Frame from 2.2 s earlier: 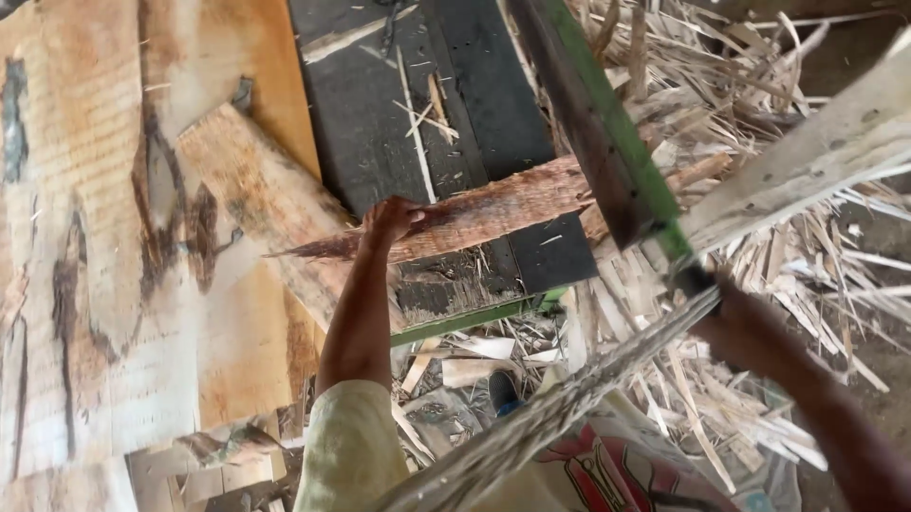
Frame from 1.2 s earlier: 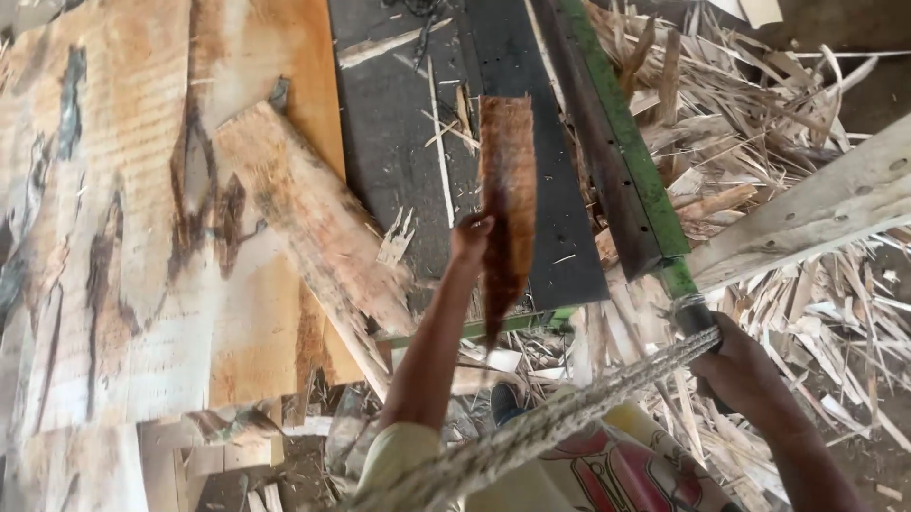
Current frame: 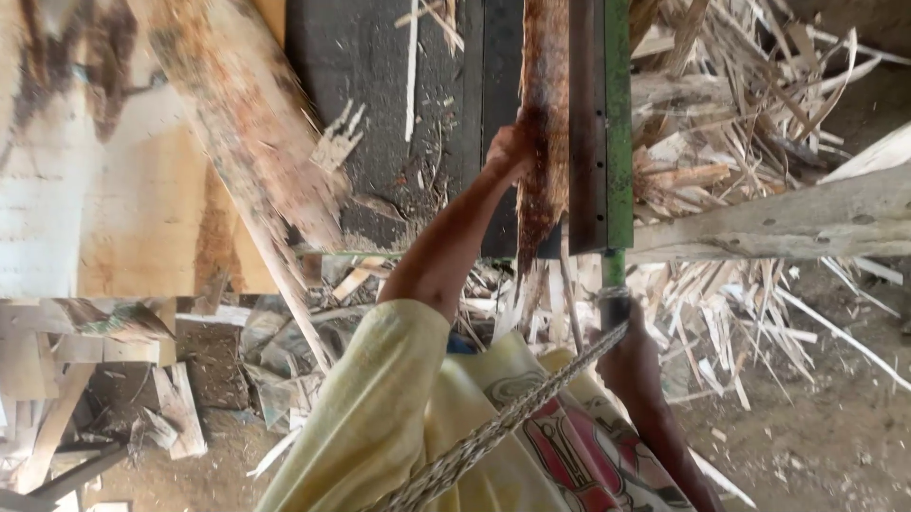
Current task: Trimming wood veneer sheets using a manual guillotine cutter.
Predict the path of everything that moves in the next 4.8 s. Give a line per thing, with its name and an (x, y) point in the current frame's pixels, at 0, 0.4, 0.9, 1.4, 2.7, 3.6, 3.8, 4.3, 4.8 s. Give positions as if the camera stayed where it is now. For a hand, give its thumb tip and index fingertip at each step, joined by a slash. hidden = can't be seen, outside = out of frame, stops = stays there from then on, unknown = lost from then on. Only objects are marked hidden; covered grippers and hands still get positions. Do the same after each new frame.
green guillotine blade arm: (604, 135) (592, 132) (581, 104) (590, 101) (576, 137) (609, 126) (610, 55) stops
tapered reddish veneer strip: (544, 121) (539, 117) (537, 116) (510, 110) (444, 158) (442, 219) (486, 284) (472, 357) hidden
left hand: (528, 143)/(533, 110) (525, 143)/(517, 125) (517, 150)/(509, 106) (502, 148)/(493, 121) (457, 168)/(449, 166) (425, 240)/(432, 228) (486, 293)/(480, 282) (468, 367)/(462, 362) (286, 369)/(263, 361)
right hand: (594, 329)/(621, 296) (590, 326)/(611, 301) (574, 319)/(593, 294) (596, 330)/(608, 314) (572, 334)/(581, 316) (627, 332)/(608, 310) (580, 351)/(579, 326) (537, 410)/(529, 391) (379, 407)/(378, 385)

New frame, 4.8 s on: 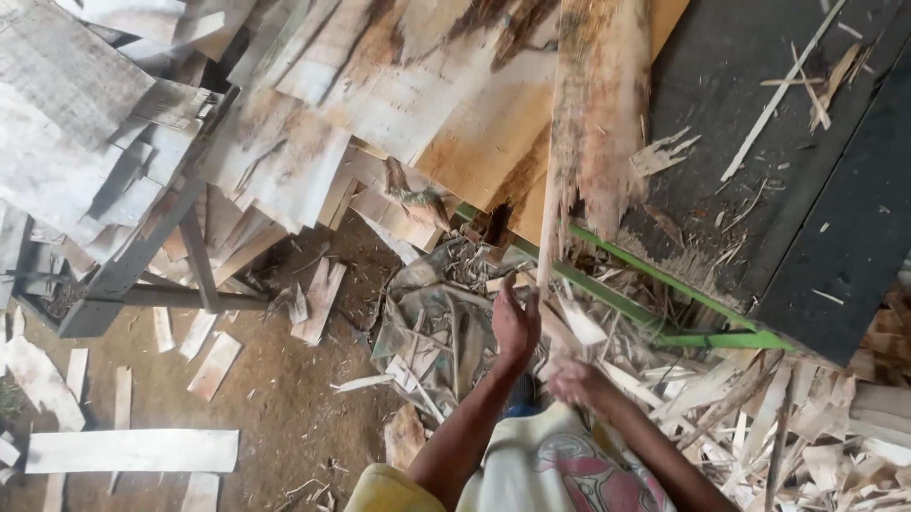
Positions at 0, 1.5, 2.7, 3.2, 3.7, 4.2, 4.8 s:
veneer piece with dark knot: (601, 100) (677, 230) (794, 262) (803, 265) (831, 242) (843, 231) (873, 214)
left hand: (536, 292)/(519, 277) (633, 232)/(633, 226) (756, 243)/(752, 213) (781, 261)/(784, 205) (823, 244)/(835, 195) (830, 237)/(845, 191) (855, 232)/(860, 183)
right hand: (556, 377)/(555, 362) (719, 342)/(746, 320) (798, 442)/(795, 418) (855, 455)/(879, 433) (835, 448)/(887, 443) (819, 451)/(867, 445) (839, 447)/(889, 439)

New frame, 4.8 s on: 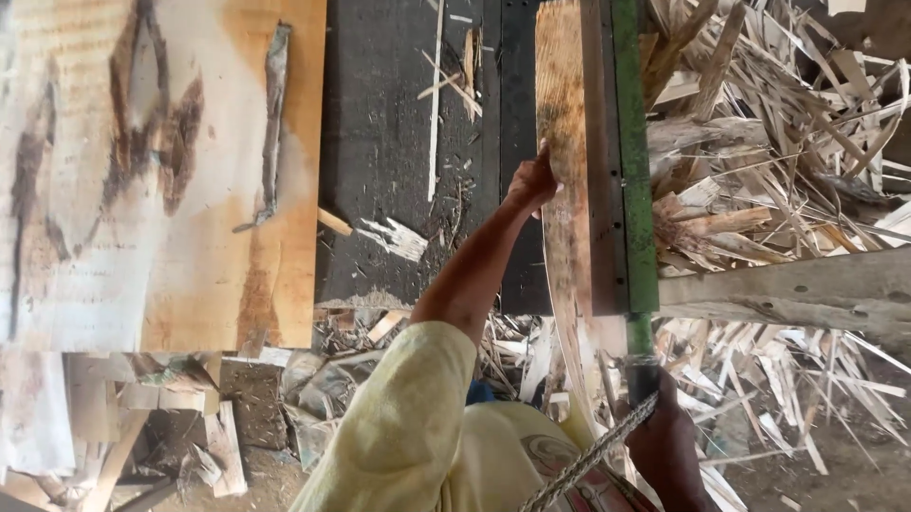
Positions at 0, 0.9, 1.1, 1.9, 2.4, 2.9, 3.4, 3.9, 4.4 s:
green guillotine blade arm: (623, 171) (608, 173) (602, 167) (582, 168) (606, 166) (632, 177) stops
veneer piece with dark knot: (567, 156) (559, 169) (557, 176) (541, 184) (580, 252) (580, 252) (599, 338) (624, 325) (666, 352)
left hand: (560, 183)/(542, 136) (556, 202)/(538, 143) (554, 204)/(535, 148) (560, 202)/(540, 158) (553, 226)/(533, 181) (514, 334)/(519, 319) (538, 356)/(534, 337) (602, 352)/(606, 352) (611, 350)/(604, 332)
right hand: (623, 401)/(654, 367) (612, 404)/(643, 373) (616, 407)/(639, 372) (600, 393)/(617, 367) (623, 393)/(642, 374) (667, 375)/(658, 348) (589, 321)/(589, 329) (623, 331)/(618, 330) (661, 482)/(659, 456)

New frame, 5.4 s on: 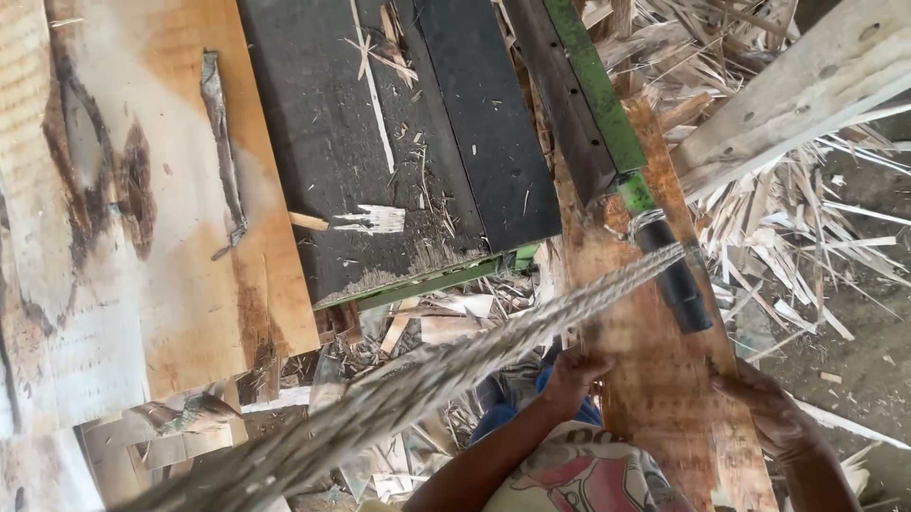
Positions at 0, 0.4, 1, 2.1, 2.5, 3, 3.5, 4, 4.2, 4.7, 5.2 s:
green guillotine blade arm: (591, 107) (591, 107) (591, 107) (544, 43) (526, 53) (532, 45) (531, 42) (534, 47) (535, 40) (540, 32) (575, 23)
veneer piece with dark knot: (652, 334) (545, 274) (493, 196) (485, 79) (476, 85) (472, 80) (473, 80) (480, 68) (479, 55) (470, 44) (469, 44)
left hand: (608, 366)/(611, 364) (520, 321)/(523, 310) (493, 256)/(476, 241) (491, 147)/(457, 130) (488, 145)/(464, 131) (480, 150)/(446, 136) (479, 149)/(441, 130) (482, 146)/(435, 116) (493, 152)/(447, 110) (492, 119)/(463, 97) (753, 220)/(798, 194)
right hand: (720, 382)/(708, 360) (612, 318)/(604, 304) (603, 260)/(601, 242) (614, 269)/(616, 243) (606, 271)/(616, 235) (613, 278)/(618, 233) (617, 286)/(619, 238) (607, 268)/(614, 228) (603, 264)/(613, 228) (602, 268)/(622, 230) (699, 239)/(705, 239)

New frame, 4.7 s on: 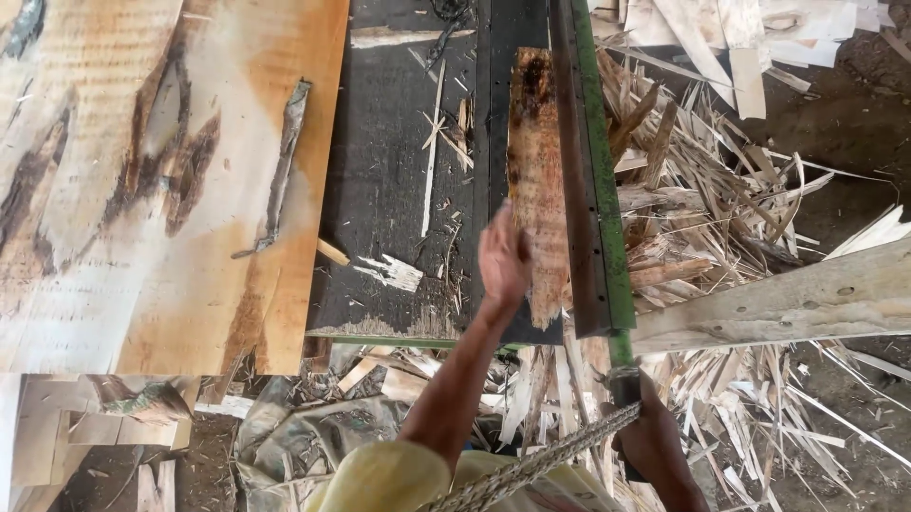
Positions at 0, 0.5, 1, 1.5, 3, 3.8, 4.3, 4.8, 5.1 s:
green guillotine blade arm: (594, 178) (626, 180) (584, 186) (596, 198) (613, 231) (613, 231) (613, 231) (609, 229) (605, 227)
veneer piece with dark knot: (538, 185) (541, 193) (541, 193) (542, 180) (529, 268) (383, 246) (376, 239) stops
narrow orange-tan veneer strip: hidden hidden hidden hidden (569, 280) (648, 283) (502, 300) (418, 252) (447, 240)
left hand: (532, 234)/(513, 210) (752, 404)/(797, 393) (636, 342)/(639, 340) (540, 255)/(516, 240) (529, 333)/(519, 345) (424, 293)/(401, 280) (471, 268)/(477, 260) (389, 261)/(386, 256) (444, 249)/(431, 242)
right hand: (601, 401)/(627, 369) (697, 399)/(702, 400) (590, 403)/(597, 386) (604, 408)/(611, 378) (609, 333)/(602, 334) (633, 308)/(628, 300) (575, 370)/(571, 357) (660, 389)/(638, 349) (639, 424)/(638, 365)

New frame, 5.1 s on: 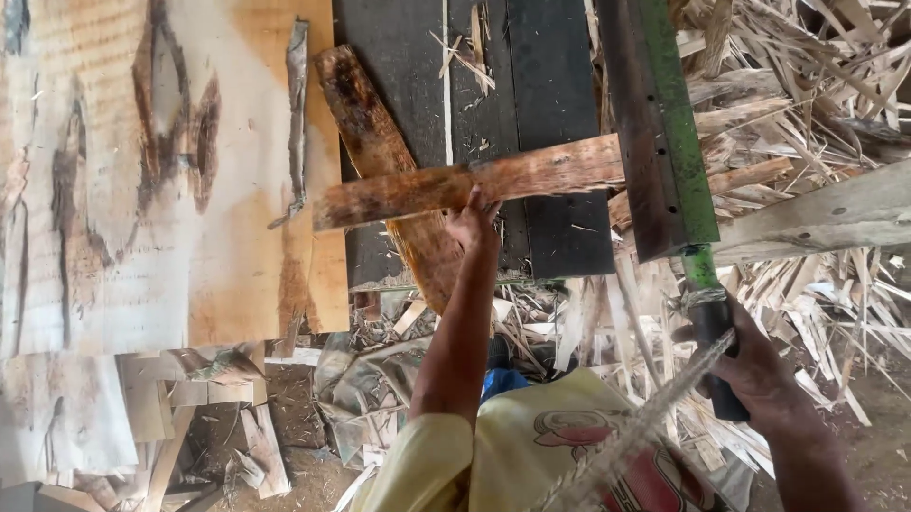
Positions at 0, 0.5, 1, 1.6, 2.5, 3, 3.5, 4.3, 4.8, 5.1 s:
green guillotine blade arm: (662, 142) (662, 143) (638, 145) (666, 149) (682, 166) (682, 166) (671, 159) (672, 141) stops
narrow orange-tan veneer strip: (477, 182) (497, 192) (471, 185) (527, 197) (513, 208) (489, 241) (489, 214) (516, 250) (613, 382) (511, 348)
left hand: (476, 192)/(460, 186) (502, 200)/(489, 199) (489, 191)/(485, 189) (526, 220)/(519, 210) (521, 240)/(512, 226) (483, 243)/(478, 235) (483, 216)/(477, 214) (510, 248)/(508, 241) (598, 402)/(607, 400) (481, 357)/(488, 358)
right hand: (706, 358)/(699, 296) (698, 365)/(709, 312) (656, 355)/(664, 327) (680, 345)/(690, 324) (611, 323)/(605, 314) (706, 303)/(690, 284) (701, 354)/(708, 338) (768, 351)/(715, 304) (701, 417)/(695, 405) (605, 405)/(593, 378)

